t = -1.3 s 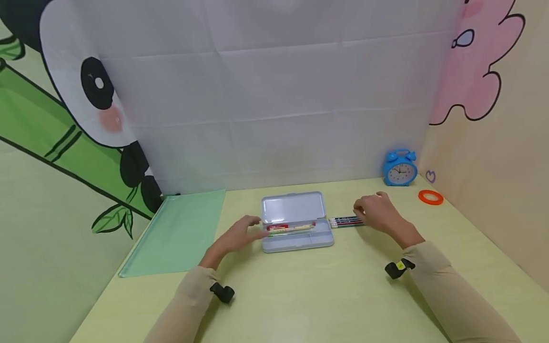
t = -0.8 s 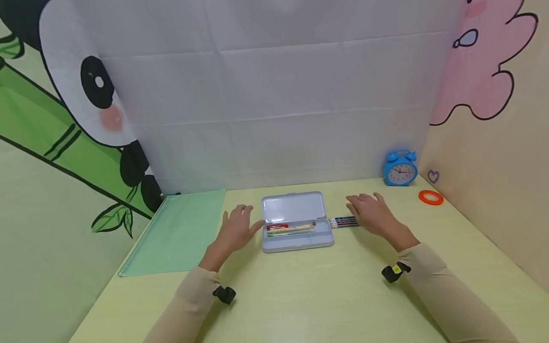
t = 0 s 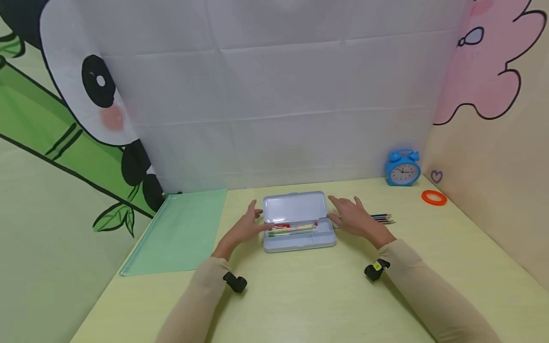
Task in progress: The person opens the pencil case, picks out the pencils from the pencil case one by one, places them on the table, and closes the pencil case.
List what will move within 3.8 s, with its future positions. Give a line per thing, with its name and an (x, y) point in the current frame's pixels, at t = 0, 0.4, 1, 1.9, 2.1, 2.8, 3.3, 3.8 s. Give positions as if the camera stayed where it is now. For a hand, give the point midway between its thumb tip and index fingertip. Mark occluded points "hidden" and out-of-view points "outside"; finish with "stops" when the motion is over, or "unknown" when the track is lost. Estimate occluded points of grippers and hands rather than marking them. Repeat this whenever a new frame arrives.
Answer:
pale blue pencil case: (298, 224) (298, 224) (297, 224) (298, 229) (298, 231) stops
left hand: (258, 212) (258, 211) (261, 214) (264, 218) (262, 220) (262, 224) (264, 226) (265, 229)
right hand: (321, 206) (317, 207) (318, 203) (313, 206) (314, 211) (317, 221) (315, 225) (315, 228)

